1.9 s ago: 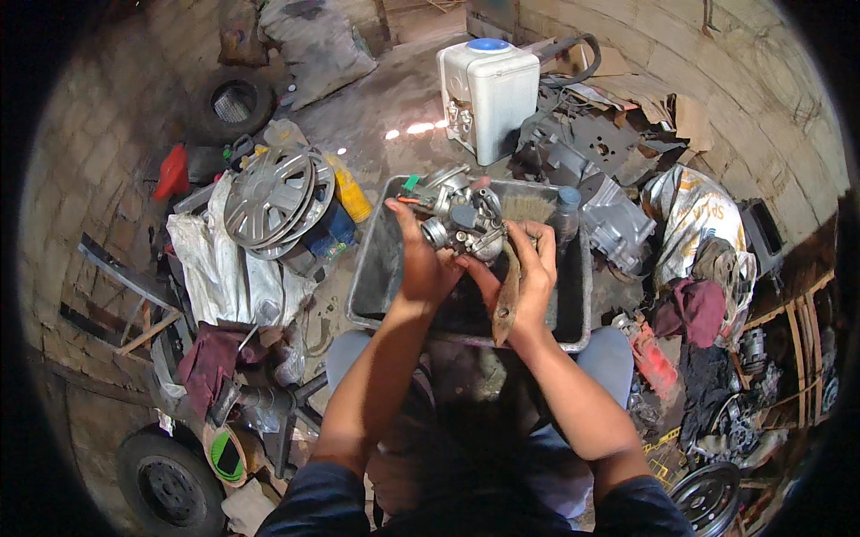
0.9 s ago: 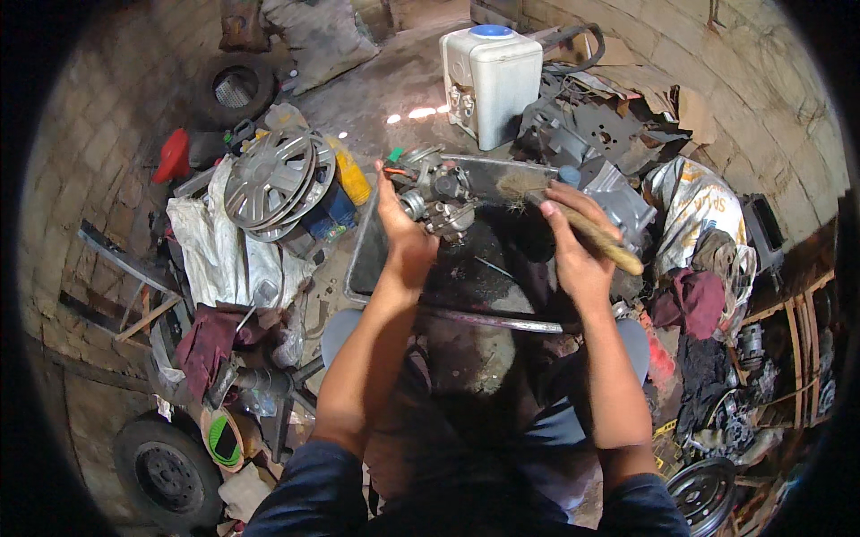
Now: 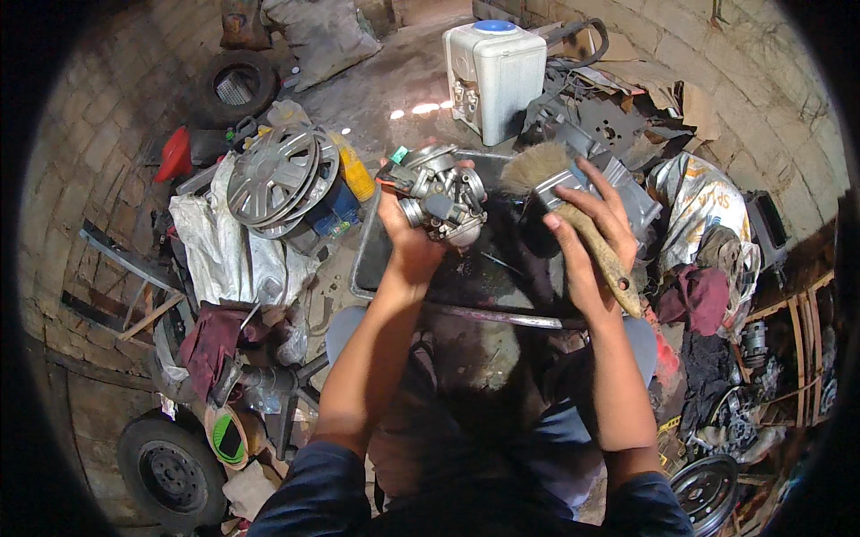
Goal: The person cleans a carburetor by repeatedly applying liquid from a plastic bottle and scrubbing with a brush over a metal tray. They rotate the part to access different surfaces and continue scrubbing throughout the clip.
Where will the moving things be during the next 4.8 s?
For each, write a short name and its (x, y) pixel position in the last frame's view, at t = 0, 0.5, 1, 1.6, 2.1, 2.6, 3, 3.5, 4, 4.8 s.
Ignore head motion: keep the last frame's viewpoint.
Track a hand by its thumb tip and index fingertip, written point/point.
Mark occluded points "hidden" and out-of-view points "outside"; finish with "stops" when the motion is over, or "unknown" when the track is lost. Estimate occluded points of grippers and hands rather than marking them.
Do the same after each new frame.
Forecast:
metal carburetor: (438, 196) (442, 186) (433, 192) (435, 192) (438, 192) (437, 186) (446, 185) (443, 187) (448, 187) (459, 196)
wooden-handled paintbrush: (575, 217) (524, 266) (556, 236) (546, 233) (548, 230) (509, 258) (500, 272) (510, 260) (510, 265) (537, 259)
left hand: (373, 172)/(435, 143) (388, 168)/(430, 144) (373, 170)/(419, 146) (383, 173)/(423, 154) (389, 175)/(427, 158) (392, 178)/(395, 165) (415, 188)/(391, 163) (405, 179)/(405, 163) (387, 171)/(409, 159) (403, 165)/(430, 153)
right hand: (552, 215)/(560, 194) (505, 263)/(508, 245) (529, 235)/(531, 221) (523, 233)/(527, 221) (533, 229)/(539, 207) (504, 266)/(496, 245) (495, 278)/(488, 263) (500, 280)/(491, 263) (510, 267)/(502, 256) (527, 254)/(529, 234)

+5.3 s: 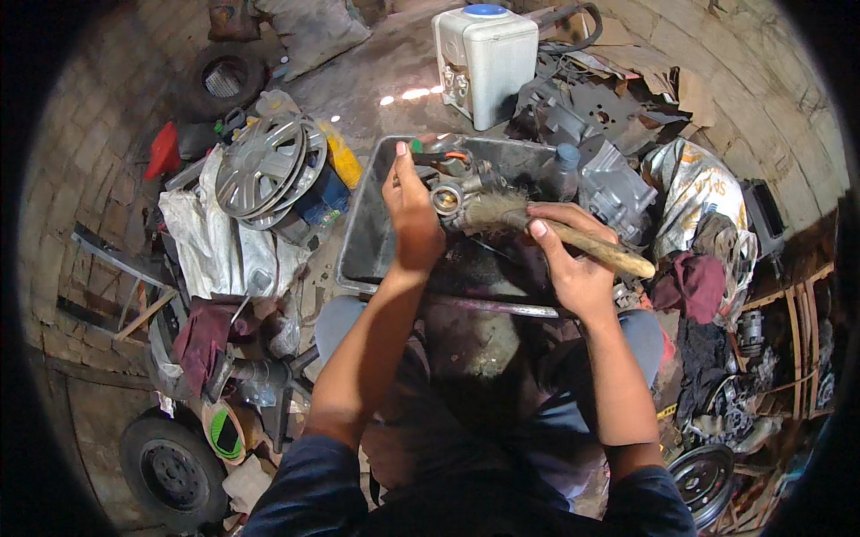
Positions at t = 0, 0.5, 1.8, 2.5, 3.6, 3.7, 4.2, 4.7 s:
metal carburetor: (454, 191) (443, 192) (416, 185) (429, 183) stops
wooden-handled paintbrush: (554, 231) (557, 229) (560, 252) (525, 263) stops
plastic bottle with blue cap: (559, 179) (559, 179) (559, 179) (549, 185) (549, 217) (546, 217) (546, 216) (553, 215)
left hand: (395, 148)/(433, 140) (389, 150)/(433, 148) (358, 152)/(388, 152) (374, 147)/(407, 143) (383, 138)/(406, 138) stops
right hand: (538, 220)/(538, 212) (533, 220)/(539, 211) (570, 251)/(565, 229) (546, 215)/(560, 171) (557, 242)/(555, 183) (554, 246)/(554, 188) (555, 244)/(557, 187) (561, 239)/(562, 180)

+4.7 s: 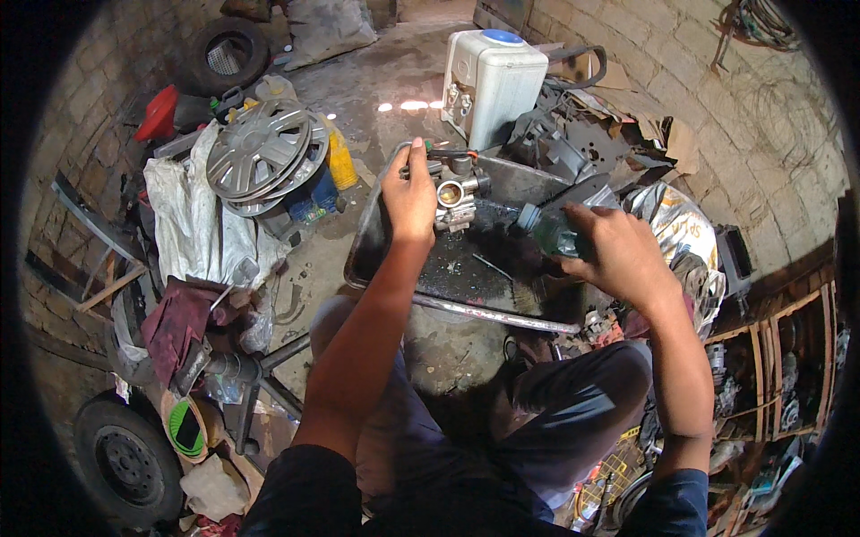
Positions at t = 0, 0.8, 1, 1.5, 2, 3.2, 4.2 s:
plastic bottle with blue cap: (566, 239) (596, 167) (561, 196) (545, 215) (531, 220) (526, 204) (526, 204)
thin dark-handled screwdriver: (503, 273) (503, 273) (503, 273) (503, 273) (503, 273) (501, 275) (536, 241)
left hand: (417, 140)/(432, 148) (459, 159)/(448, 149) (457, 155)/(445, 147) (442, 152)/(438, 146) (443, 151)/(437, 146) (441, 154)/(436, 151) (418, 153)/(446, 156)
right hand: (570, 261)/(577, 209) (590, 150)/(625, 137) (552, 183)/(585, 161) (531, 215)/(557, 183) (518, 216)/(542, 179) (521, 275)/(519, 270) (527, 254)/(531, 242)

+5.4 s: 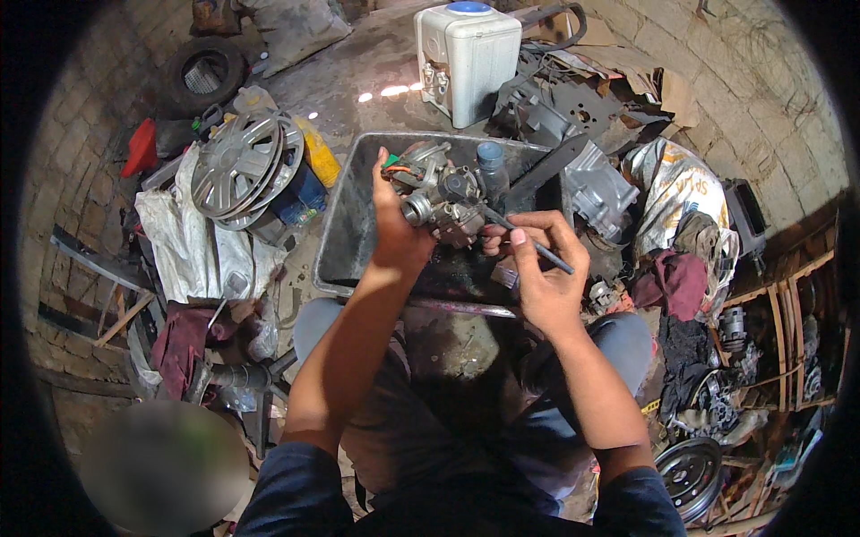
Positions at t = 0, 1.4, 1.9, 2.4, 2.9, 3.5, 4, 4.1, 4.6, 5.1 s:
metal carburetor: (438, 196) (436, 201) (439, 203) (448, 202) (452, 203) (458, 204) stops
thin dark-handled screwdriver: (519, 235) (506, 243) (511, 241) (503, 247) (499, 251) (515, 238) (513, 244) (512, 247) (517, 252) (508, 250)
left hand: (375, 155)/(435, 149) (380, 165)/(429, 152) (386, 159)/(428, 154) (379, 155)/(442, 158) (397, 151)/(441, 154) (412, 150)/(445, 157) (417, 151)/(439, 159) (417, 151)/(441, 158) (419, 154)/(441, 151) (429, 158)/(437, 144)
right hand: (511, 231)/(508, 216) (500, 233)/(495, 227) (501, 235)/(495, 233) (495, 241)/(494, 222) (492, 241)/(492, 227) (501, 233)/(503, 220) (497, 235)/(496, 223) stops

